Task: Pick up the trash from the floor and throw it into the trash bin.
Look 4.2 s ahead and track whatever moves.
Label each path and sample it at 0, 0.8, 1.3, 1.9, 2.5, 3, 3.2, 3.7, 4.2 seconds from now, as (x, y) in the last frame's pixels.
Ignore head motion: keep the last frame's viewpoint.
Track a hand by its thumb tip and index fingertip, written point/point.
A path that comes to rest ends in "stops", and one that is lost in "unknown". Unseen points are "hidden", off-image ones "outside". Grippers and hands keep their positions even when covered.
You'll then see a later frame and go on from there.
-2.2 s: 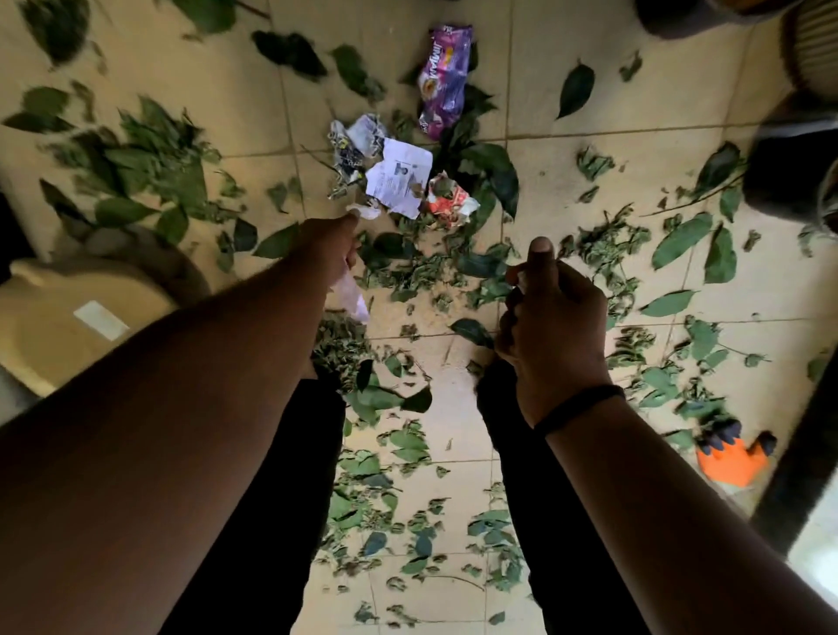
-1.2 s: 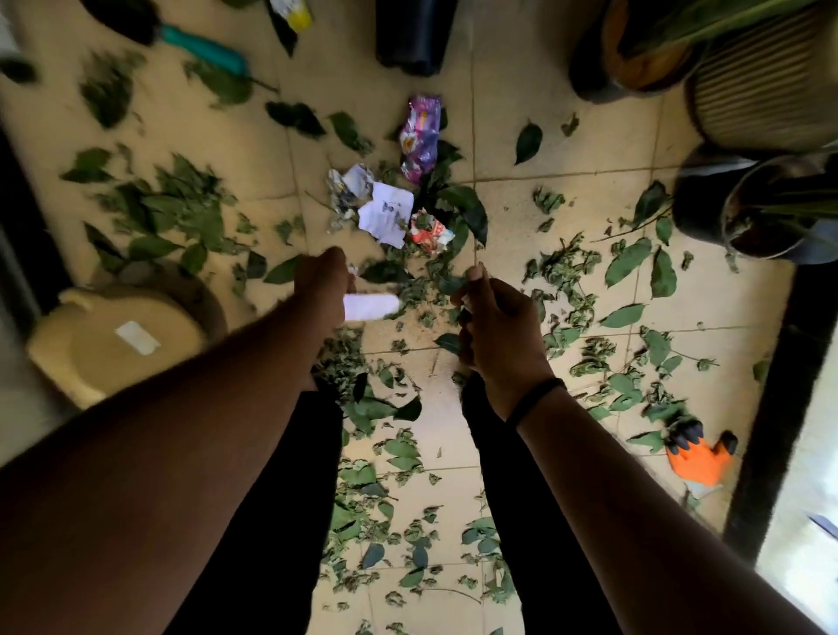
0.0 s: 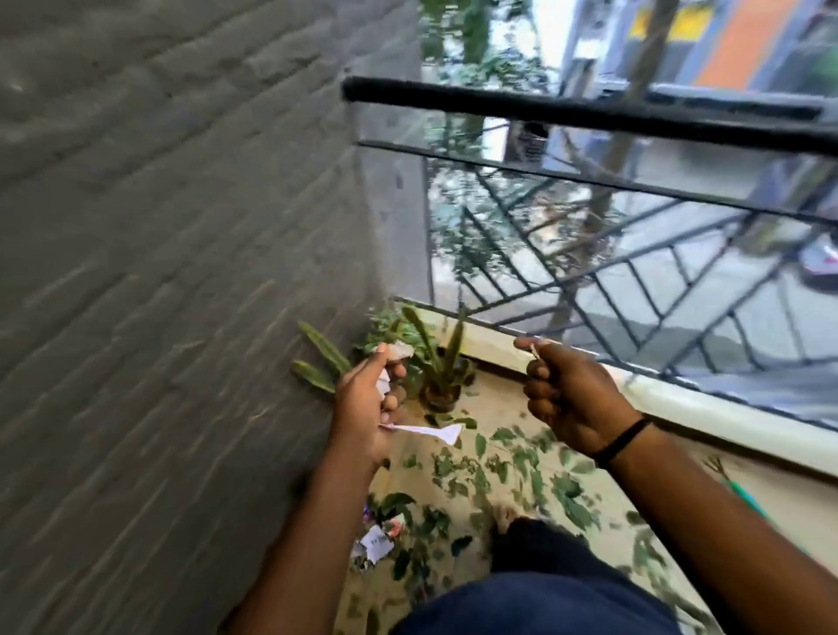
white paper strip with scraps: (424, 431) outside outside hidden hidden outside outside outside hidden
rolled white paper scrap: (536, 352) outside outside hidden hidden hidden hidden hidden hidden
left hand: (387, 351)/(401, 358) outside outside unknown
right hand: (536, 346)/(518, 347) outside outside unknown

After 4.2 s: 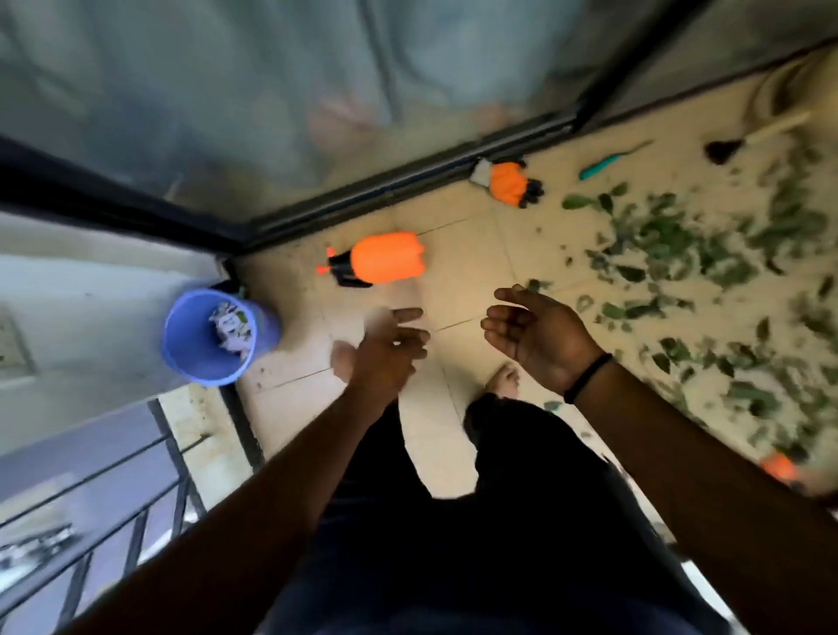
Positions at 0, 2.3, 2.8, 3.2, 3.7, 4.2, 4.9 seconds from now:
left hand: (426, 346)/(424, 321) outside unknown
right hand: (514, 292)/(499, 300) outside outside outside outside outside outside

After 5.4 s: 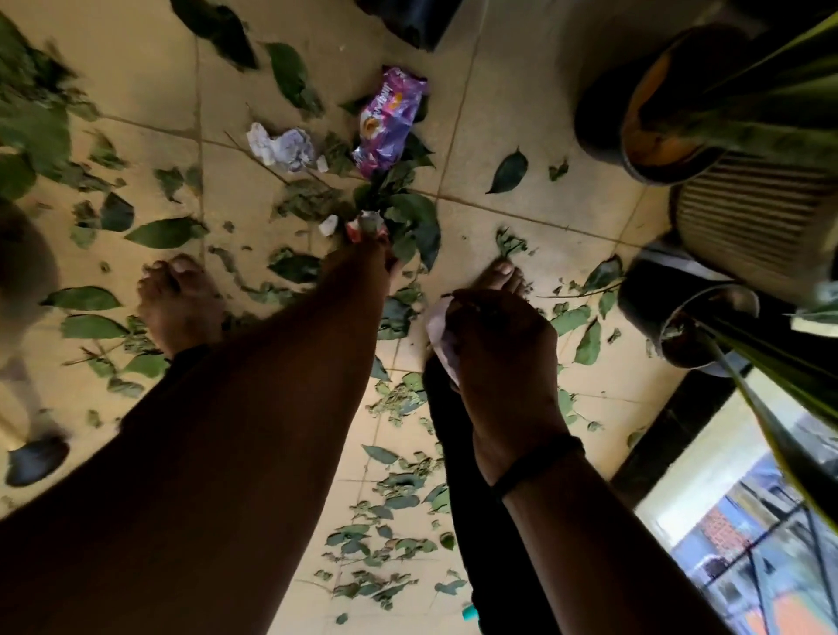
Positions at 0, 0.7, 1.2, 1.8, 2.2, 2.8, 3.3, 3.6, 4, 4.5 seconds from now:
white printed paper with photo: (364, 371) (355, 401) (381, 370) (386, 344) (358, 346) (362, 334) (385, 311) (382, 317) (395, 315) (437, 275)
red and white wrapper: (326, 256) (253, 282) (400, 296) (394, 281) (385, 276) (385, 266) (391, 253) (390, 255) (394, 258) (412, 232)
crumpled grey-white paper: (292, 148) (292, 148) (292, 148) (292, 148) (292, 148) (289, 112) (308, 107) hidden hidden hidden
small crumpled white paper: (261, 143) (261, 143) (261, 143) (261, 143) (257, 137) hidden hidden hidden hidden (237, 131)

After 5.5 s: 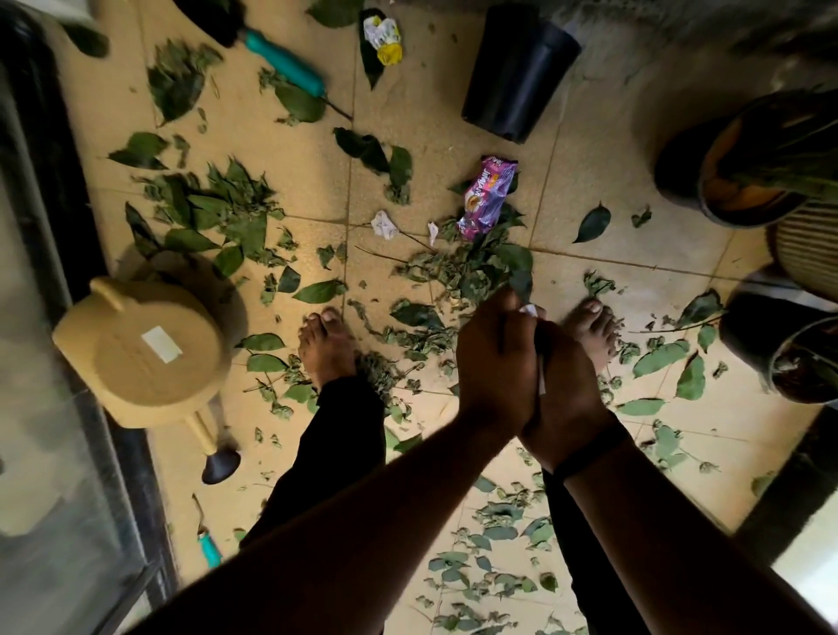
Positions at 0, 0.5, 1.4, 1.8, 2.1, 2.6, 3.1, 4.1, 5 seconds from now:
white printed paper with photo: (538, 354) (537, 358) (535, 367) (531, 378) (556, 368) (541, 350) (563, 362) (544, 364) hidden
small crumpled white paper: (384, 224) (384, 224) (366, 234) hidden hidden hidden hidden hidden hidden
left hand: (522, 313)/(531, 333) (538, 316)/(522, 296) (371, 235)/(364, 239) (385, 200)/(384, 202) (387, 49)/(384, 2) (355, 255)/(342, 259) (432, 202)/(430, 200) (471, 209)/(436, 181) unknown
right hand: (525, 313)/(505, 313) (538, 286)/(509, 289) (516, 293)/(534, 329) (503, 302)/(519, 341) (521, 280)/(510, 299) (512, 266)/(547, 302) (526, 273)/(558, 317) (508, 274)/(494, 325) unknown

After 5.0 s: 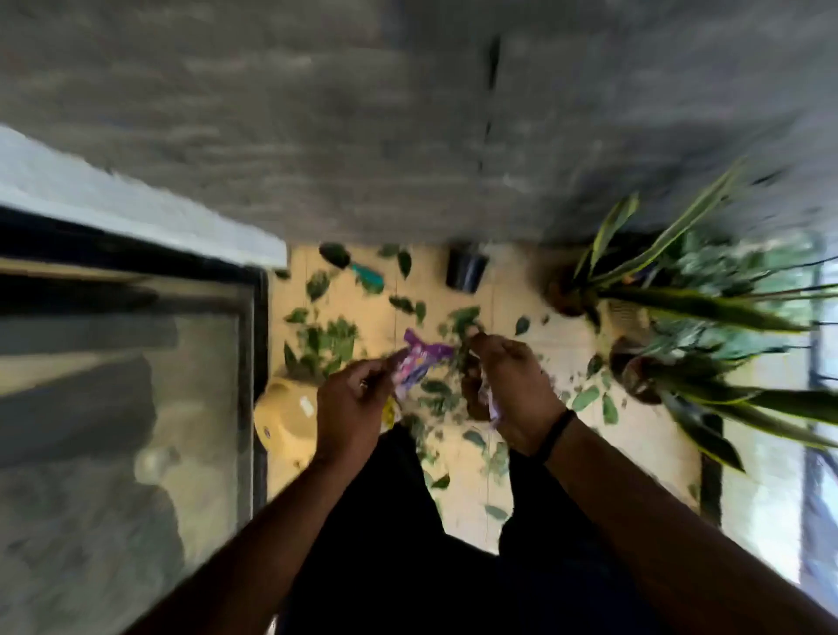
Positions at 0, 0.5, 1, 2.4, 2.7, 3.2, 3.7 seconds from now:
white printed paper with photo: (488, 395) outside hidden outside outside outside outside
yellow and white wrapper: (389, 411) (531, 509) hidden outside outside outside outside
purple snack wrapper: (419, 360) (668, 416) hidden outside outside outside outside
left hand: (394, 368)/(395, 372) (598, 377)/(558, 428) unknown

